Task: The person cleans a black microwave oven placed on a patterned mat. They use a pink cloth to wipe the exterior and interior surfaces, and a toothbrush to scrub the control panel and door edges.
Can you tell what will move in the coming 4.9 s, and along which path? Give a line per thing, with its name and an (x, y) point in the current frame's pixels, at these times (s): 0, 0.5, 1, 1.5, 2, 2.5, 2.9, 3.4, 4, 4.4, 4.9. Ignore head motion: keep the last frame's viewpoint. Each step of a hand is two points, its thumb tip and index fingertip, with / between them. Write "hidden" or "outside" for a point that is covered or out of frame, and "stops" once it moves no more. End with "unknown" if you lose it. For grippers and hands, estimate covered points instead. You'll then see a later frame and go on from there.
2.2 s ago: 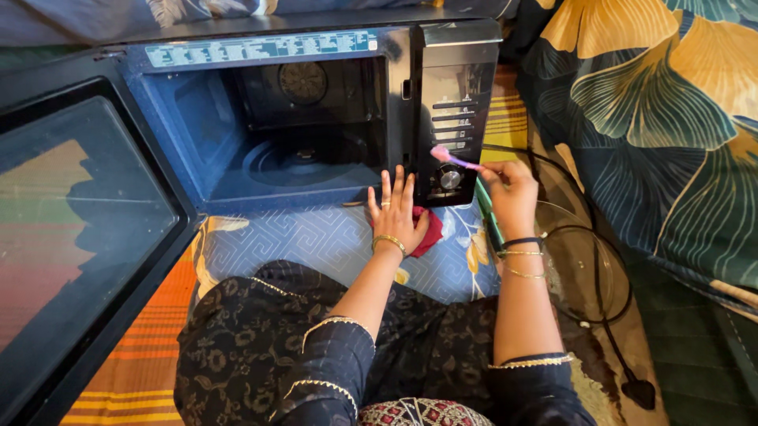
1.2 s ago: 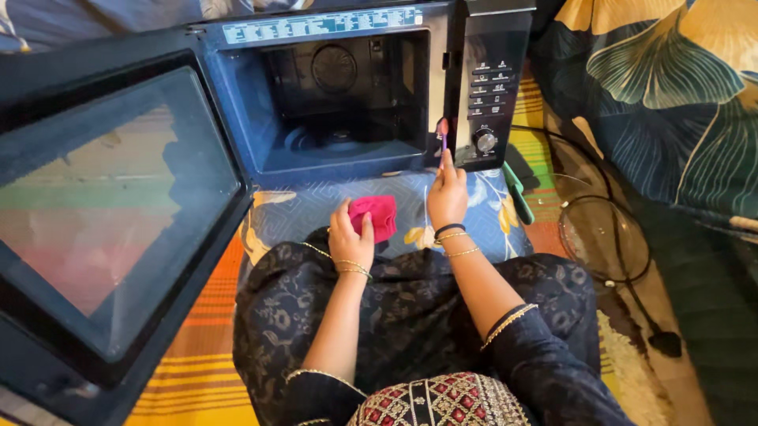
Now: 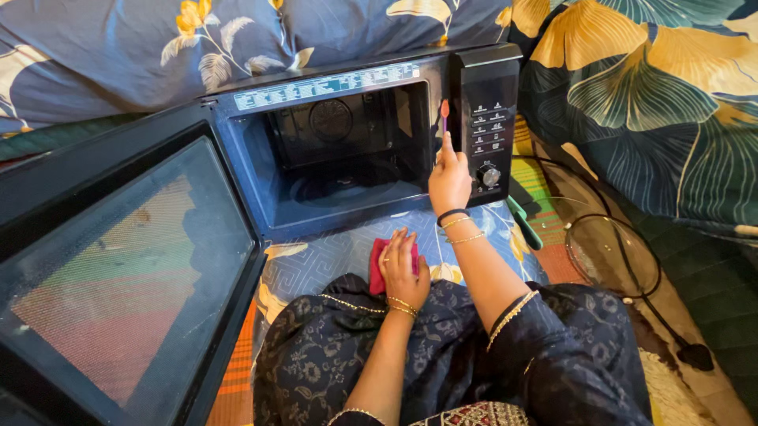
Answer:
pink and purple toothbrush: (445, 137) (428, 248) (492, 302) (556, 228) (517, 196) (515, 192) (530, 191) (519, 194) (536, 192) (519, 196) (517, 192)
left hand: (421, 257)/(412, 234) (399, 249)/(385, 230) (449, 288)/(442, 273) (492, 278)/(473, 273) (481, 271)/(469, 252) (475, 227)/(453, 197) (471, 220)/(448, 195) (471, 219)/(448, 194) (469, 221)/(450, 195) stops
right hand: (441, 161)/(445, 134) (443, 253)/(424, 236) (511, 299)/(490, 292) (572, 244)/(560, 233) (527, 195)/(526, 196) (528, 188)/(528, 190) (544, 187)/(543, 190) (533, 190)/(532, 193) (550, 187)/(549, 190) (531, 192)/(532, 194) (533, 188)/(533, 187)

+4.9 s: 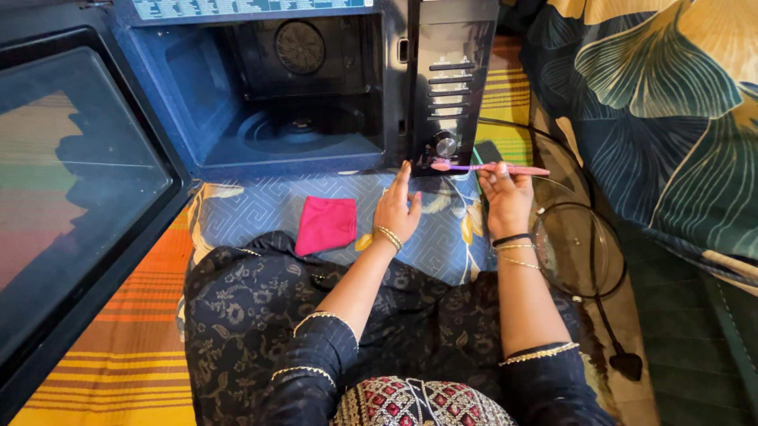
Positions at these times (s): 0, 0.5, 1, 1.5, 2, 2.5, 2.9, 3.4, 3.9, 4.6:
pink and purple toothbrush: (489, 168) (493, 169) (511, 178) (409, 213) (410, 225) (411, 237) (360, 203) (363, 221) (352, 230) (352, 230)
pink cloth: (327, 225) (327, 225) (327, 225) (336, 220) (389, 243) (471, 207) (487, 188) (493, 169) (471, 31) (499, 8)
left hand: (418, 196)/(406, 162) (415, 197)/(406, 162) (410, 210)/(409, 181) (333, 210)/(317, 204) (377, 219)/(368, 210) (406, 251)/(398, 227) (359, 216)/(357, 206) (371, 220)/(367, 198) (433, 183)/(412, 144) (432, 184)/(411, 145)
right hand: (504, 167)/(505, 166) (507, 165)/(507, 167) (526, 166)/(522, 169) (422, 202)/(418, 211) (423, 205)/(404, 220) (482, 179)/(482, 175) (484, 171)/(493, 169) (491, 150)/(500, 149) (433, 42)/(429, 14) (493, 32)/(493, 1)

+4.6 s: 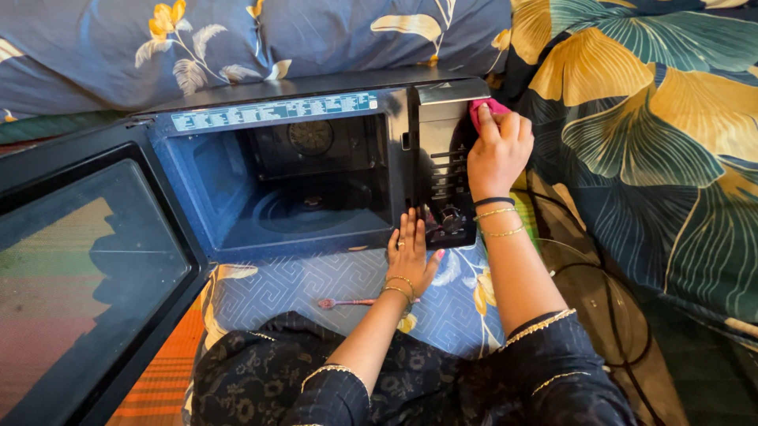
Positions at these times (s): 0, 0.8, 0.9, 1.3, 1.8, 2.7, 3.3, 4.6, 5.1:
pink and purple toothbrush: (365, 302) (365, 302) (365, 302) (365, 302) (365, 302) (347, 346) (324, 306) (313, 316) (313, 316)
pink cloth: (487, 115) (483, 170) (481, 182) (479, 231) (476, 281) (447, 280) (398, 312) stops
mint green brush with black bristles: (503, 261) (503, 261) (503, 261) (503, 261) (503, 261) (503, 261) (503, 261) (528, 214) (228, 175)
left hand: (440, 253)/(417, 218) (439, 252)/(417, 218) (440, 252)/(417, 217) (438, 252)/(418, 217) (435, 251)/(420, 218) (394, 343)/(400, 335) (361, 321)/(368, 315) (329, 278)/(331, 261) (311, 255)/(294, 229)
right hand: (484, 127)/(481, 105) (484, 182)/(477, 164) (483, 193)/(476, 174) (477, 238)/(472, 224) (460, 272)/(456, 256) (459, 248)/(459, 240) (446, 269)/(452, 257) (524, 240)/(521, 246) (273, 209)/(284, 210)

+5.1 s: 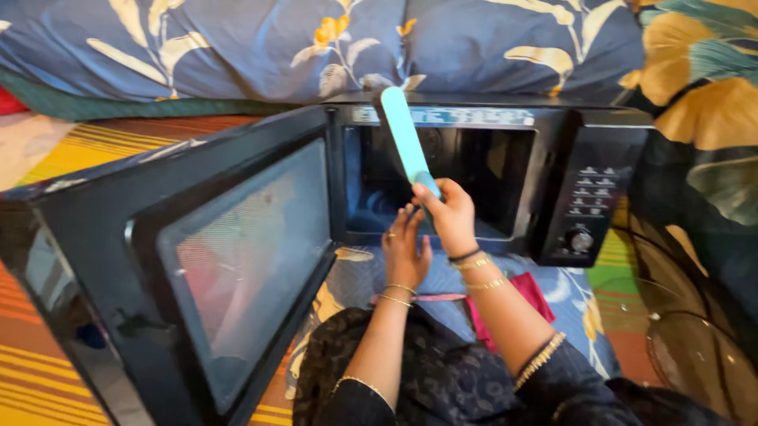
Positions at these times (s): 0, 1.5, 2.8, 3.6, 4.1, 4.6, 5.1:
mint green brush with black bristles: (406, 148) (417, 142) (528, 155) (579, 243) (605, 278) stops
left hand: (426, 239)/(418, 212) (438, 256)/(435, 232) (450, 262)/(455, 246) (440, 273)/(442, 262) (452, 306)/(450, 295) (463, 316)/(460, 302) (496, 291)/(487, 284)
right hand: (418, 188)/(421, 191) (415, 168)/(416, 190) (519, 180)/(508, 202) (602, 285)/(595, 302) (592, 287)/(607, 299) (582, 291)/(595, 305) (603, 269)/(598, 265)

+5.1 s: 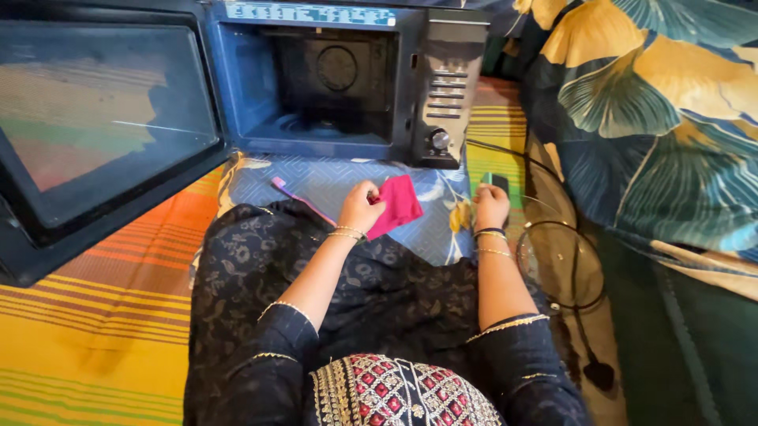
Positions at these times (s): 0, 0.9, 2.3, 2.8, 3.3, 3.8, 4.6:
pink cloth: (393, 205) (439, 208) (435, 56) (467, 40) (469, 111) (454, 180) (426, 39)
left hand: (383, 201)/(374, 195) (429, 197)/(432, 187) (430, 169)/(405, 134) (428, 168)/(406, 136) (430, 168)/(407, 135) (426, 169)/(404, 136) (413, 167)/(406, 142)
right hand: (481, 181)/(479, 178) (448, 194)/(446, 202) (412, 69)/(425, 68) (461, 49)/(473, 51) (469, 102)/(469, 103) (453, 170)/(452, 169) (425, 36)/(430, 28)

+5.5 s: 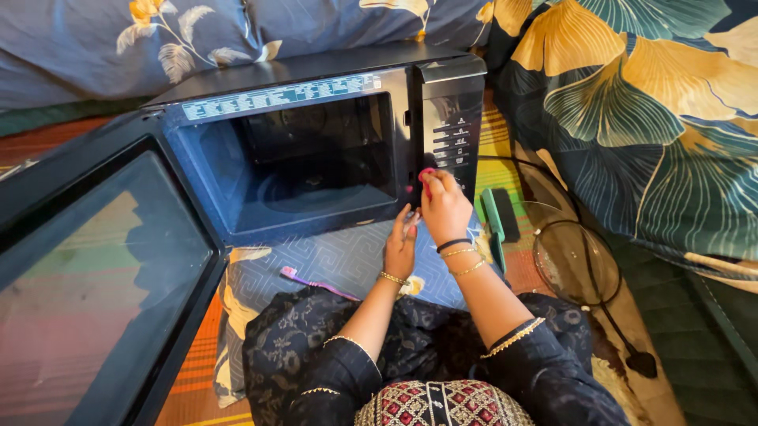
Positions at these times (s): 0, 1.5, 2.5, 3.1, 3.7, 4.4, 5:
pink cloth: (428, 178) (514, 170) (484, 88) (458, 53) (247, 81) (289, 81) (389, 104)
left hand: (413, 225)/(408, 206) (422, 238)/(410, 213) (424, 242)/(410, 216) (307, 184)/(292, 162) (262, 188)/(257, 177) (355, 219)/(337, 195) (359, 231)/(346, 204)
right hand: (426, 186)/(425, 177) (470, 179)/(455, 175) (493, 106)/(482, 98) (402, 60)/(401, 55) (191, 87)/(195, 83) (250, 115)/(247, 72) (353, 134)/(380, 92)

